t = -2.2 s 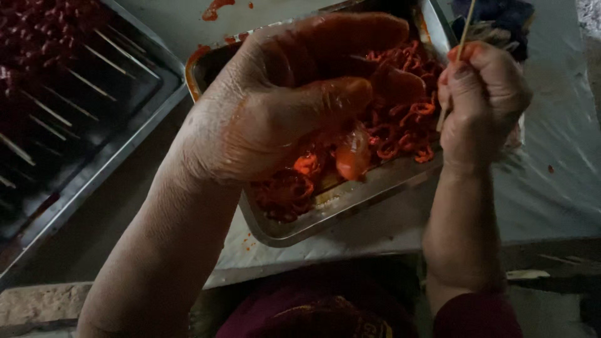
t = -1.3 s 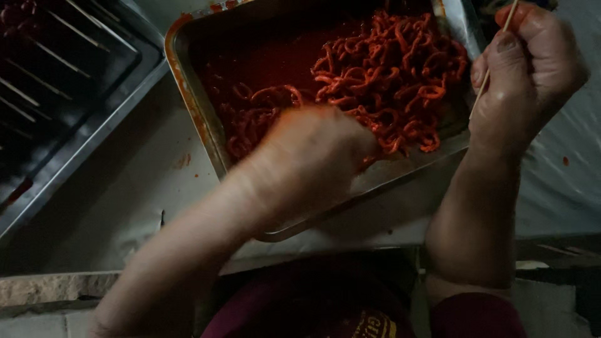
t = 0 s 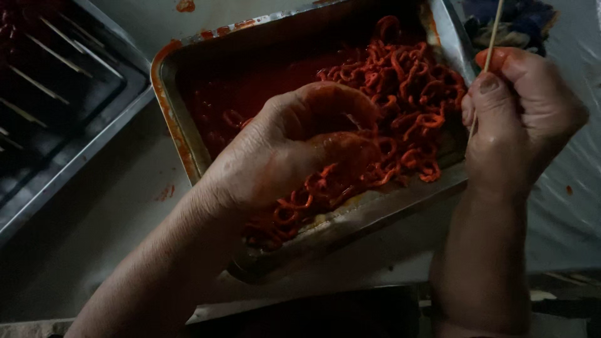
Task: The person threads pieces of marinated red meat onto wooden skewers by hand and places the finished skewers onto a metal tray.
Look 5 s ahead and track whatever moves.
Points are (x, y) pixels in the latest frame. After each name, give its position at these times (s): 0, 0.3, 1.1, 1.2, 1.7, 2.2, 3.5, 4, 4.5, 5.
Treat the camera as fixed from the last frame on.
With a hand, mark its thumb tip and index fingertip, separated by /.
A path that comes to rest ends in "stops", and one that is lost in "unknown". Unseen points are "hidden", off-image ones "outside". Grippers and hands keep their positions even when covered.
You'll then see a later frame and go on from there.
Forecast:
wooden skewer: (490, 52) (489, 52) (482, 48) (479, 43) (439, 53) (457, 27) (459, 37) (449, 48) (417, 56) (346, 96)
strand of red marinated meat: hidden hidden hidden hidden hidden hidden hidden hidden (314, 108) (275, 67)
left hand: (365, 143)/(376, 119) (321, 129)/(350, 73) (288, 163)/(287, 179) (295, 164)/(292, 178) (311, 99)/(326, 67) (325, 85)/(348, 11) (332, 211)/(333, 196) (341, 210)/(340, 186) (307, 104)/(313, 79) (254, 51)/(266, 41)
right hand: (486, 68)/(479, 70) (493, 83)/(486, 68) (483, 87)/(479, 73) (480, 85)/(474, 72) (439, 96)/(434, 97) (459, 67)/(448, 72) (464, 59)/(455, 69) (451, 69)/(446, 74) (435, 94)/(432, 98) (379, 127)/(376, 123)

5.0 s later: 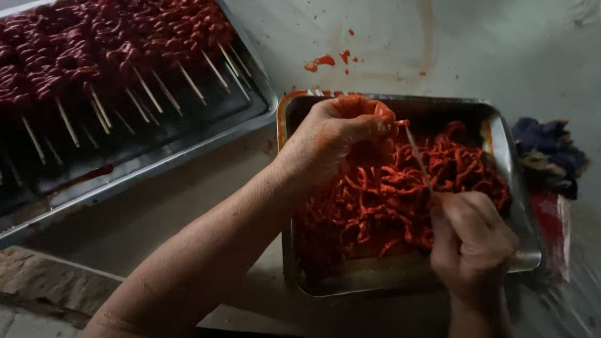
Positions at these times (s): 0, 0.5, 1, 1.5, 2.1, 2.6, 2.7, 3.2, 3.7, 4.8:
strand of red marinated meat: (393, 131) (394, 134) (398, 127) (407, 139) (403, 136) (394, 137) (395, 130) (391, 136) (392, 137) (386, 141)
left hand: (387, 118)/(391, 114) (390, 123)/(397, 121) (392, 120)/(399, 114) (400, 124)/(412, 127) (405, 130)/(405, 125) (391, 123)/(397, 122) (386, 120)/(391, 109) (387, 128)/(395, 117) (390, 130)/(396, 122) (388, 131)/(389, 116)
right hand: (442, 201)/(442, 196) (433, 196)/(434, 192) (437, 197)/(437, 197) (439, 185)/(438, 182) (432, 190)/(438, 193) (436, 195)/(434, 192) (441, 193)/(437, 193) (441, 193)/(438, 195) (442, 193)/(441, 193) (432, 192)/(433, 193)

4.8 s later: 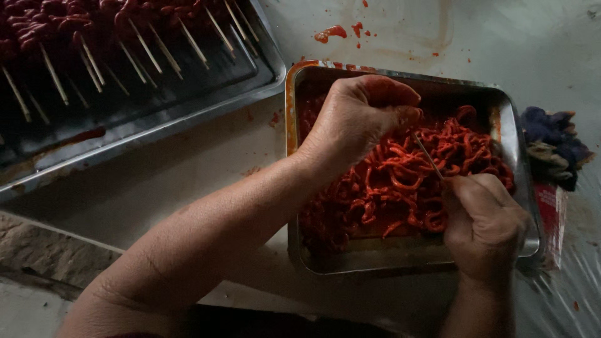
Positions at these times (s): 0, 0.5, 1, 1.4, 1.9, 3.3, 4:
strand of red marinated meat: (411, 124) (418, 132) (418, 120) (420, 120) (422, 129) (414, 139) (418, 127)
left hand: (416, 113)/(418, 99) (432, 125)/(427, 116) (409, 101)/(417, 104) (411, 109)/(411, 105) (413, 117)/(411, 113) (419, 135)/(417, 127) (411, 120)/(405, 123)
right hand: (449, 183)/(450, 184) (447, 188)/(447, 189) (459, 188)/(460, 186) (467, 184)/(461, 182) (454, 185)/(458, 188) (442, 185)/(443, 190) (447, 181)/(449, 186)

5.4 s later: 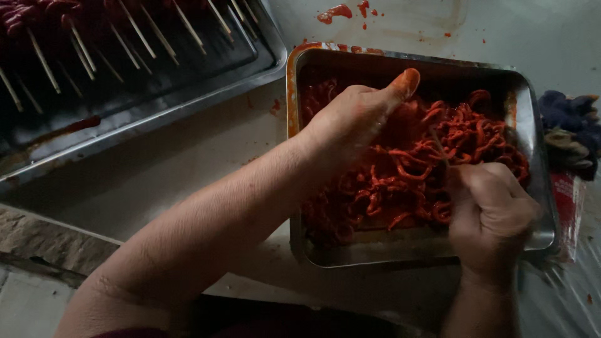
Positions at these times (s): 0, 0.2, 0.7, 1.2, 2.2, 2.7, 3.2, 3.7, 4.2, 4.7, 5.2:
strand of red marinated meat: (423, 113) (425, 108) (428, 105) (436, 107) (415, 118) (420, 121) (420, 113) (427, 107) (440, 111) (429, 111) (423, 116)
left hand: (417, 79)/(417, 125) (411, 77)/(420, 87) (424, 97)/(424, 93) (430, 89)/(426, 80) (418, 100)/(419, 88) (426, 112)/(421, 102) (415, 86)/(416, 102) (414, 93)/(417, 88) (426, 106)/(427, 100) (413, 99)/(416, 88) (418, 98)/(420, 86)
right hand: (465, 170)/(459, 172) (464, 172)/(462, 174) (461, 175)/(464, 173) (461, 174)/(463, 175) (454, 173)/(456, 176) (450, 174)/(449, 173) (462, 175)/(457, 170) (460, 174)/(460, 171) (458, 174)/(462, 174) (462, 172)/(462, 178) (457, 175)/(459, 176)

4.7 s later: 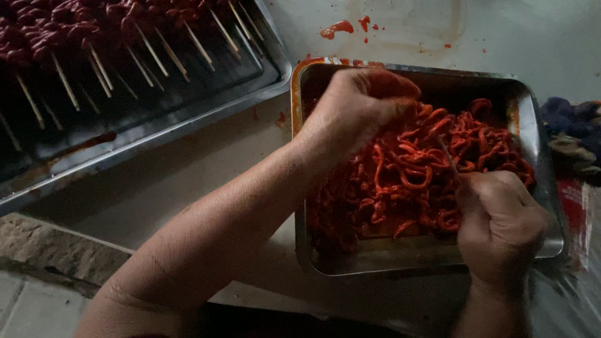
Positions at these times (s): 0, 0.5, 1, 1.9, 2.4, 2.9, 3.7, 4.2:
strand of red marinated meat: (428, 118) (421, 123) (428, 124) (426, 129) (426, 117) (426, 122) (435, 128) (421, 132)
left hand: (411, 108)/(415, 96) (416, 107)/(417, 94) (425, 109)/(427, 103) (411, 115)/(421, 120) (412, 88)/(424, 97) (417, 102)/(420, 104) (422, 115)/(429, 104) (409, 102)/(413, 91)

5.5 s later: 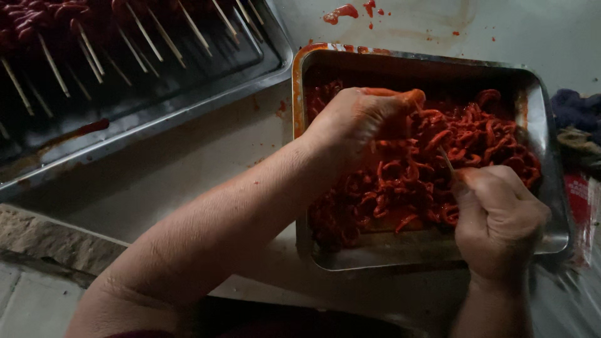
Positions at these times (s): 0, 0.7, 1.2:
wooden skewer: (444, 153) (450, 156) (456, 157)
strand of red marinated meat: (428, 124) (433, 120) (442, 123)
left hand: (415, 91)/(422, 103) (417, 96)/(422, 98) (426, 98)/(427, 100)

